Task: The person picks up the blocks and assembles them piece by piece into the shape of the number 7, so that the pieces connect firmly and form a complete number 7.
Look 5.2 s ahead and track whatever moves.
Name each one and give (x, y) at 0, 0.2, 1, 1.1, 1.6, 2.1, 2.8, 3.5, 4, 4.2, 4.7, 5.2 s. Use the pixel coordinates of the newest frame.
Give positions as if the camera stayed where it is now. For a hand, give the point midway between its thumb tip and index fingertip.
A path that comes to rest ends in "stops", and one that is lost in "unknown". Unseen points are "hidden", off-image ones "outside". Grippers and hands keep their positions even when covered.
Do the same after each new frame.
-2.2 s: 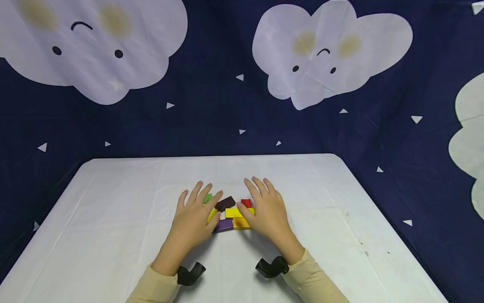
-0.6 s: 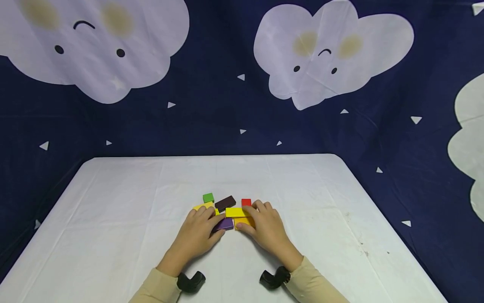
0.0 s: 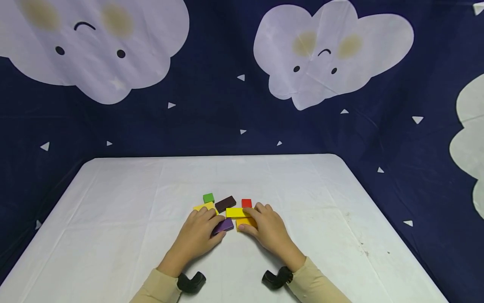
right hand: (242, 220) (242, 220) (243, 224) (242, 225) (241, 225) (241, 227) (241, 230) stops

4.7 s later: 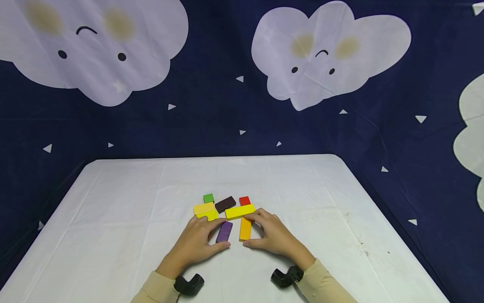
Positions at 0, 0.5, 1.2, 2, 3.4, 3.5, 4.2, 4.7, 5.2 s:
orange rectangular block: (246, 229) (246, 230) (257, 230) (266, 245) stops
right hand: (244, 231) (244, 231) (254, 232) (264, 247) stops

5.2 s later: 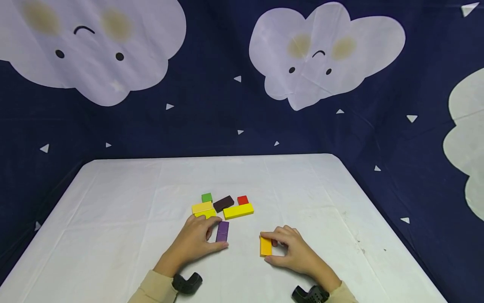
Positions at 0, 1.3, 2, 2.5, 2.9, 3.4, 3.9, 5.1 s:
purple rectangular block: (222, 231) (245, 214) (259, 212) (262, 216) (264, 219) stops
left hand: (226, 234) (248, 216) (263, 214) (266, 218) stops

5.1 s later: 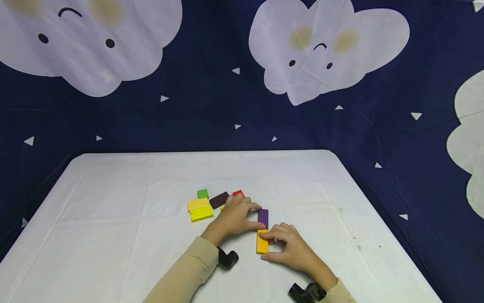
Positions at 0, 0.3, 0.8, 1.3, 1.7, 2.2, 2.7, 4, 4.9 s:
left hand: (264, 218) (264, 218) (264, 217) (252, 210) (233, 206) (215, 204) (211, 210) (210, 215) (211, 217)
right hand: (261, 248) (261, 248) (265, 244) (264, 237) stops

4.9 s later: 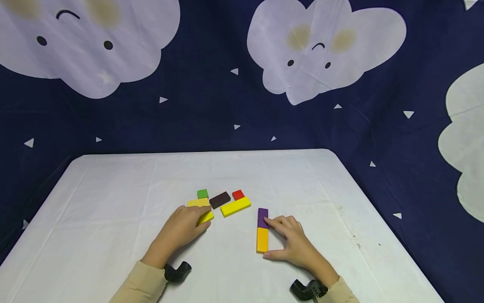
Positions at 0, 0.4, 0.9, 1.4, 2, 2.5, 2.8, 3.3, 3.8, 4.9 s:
short bright yellow block: (205, 217) (204, 220) (201, 224) (201, 224) (202, 224) (202, 224) (202, 225) (217, 218) (241, 210) (258, 196)
left hand: (211, 217) (209, 222) (203, 224) (203, 225) (205, 225) (204, 225) (205, 226) (220, 221) (242, 213) (260, 198)

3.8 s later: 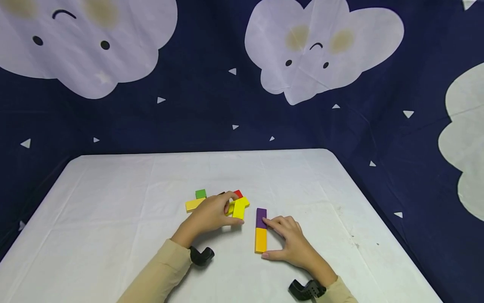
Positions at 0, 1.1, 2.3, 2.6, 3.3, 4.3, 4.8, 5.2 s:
short bright yellow block: (239, 210) (257, 196) (264, 200) stops
left hand: (240, 214) (259, 198) (263, 200) (262, 199) (262, 199) (262, 199) (261, 199) (259, 204)
right hand: (262, 236) (263, 236) (262, 236) (262, 236) (262, 236) (262, 236) (264, 237) (272, 233)

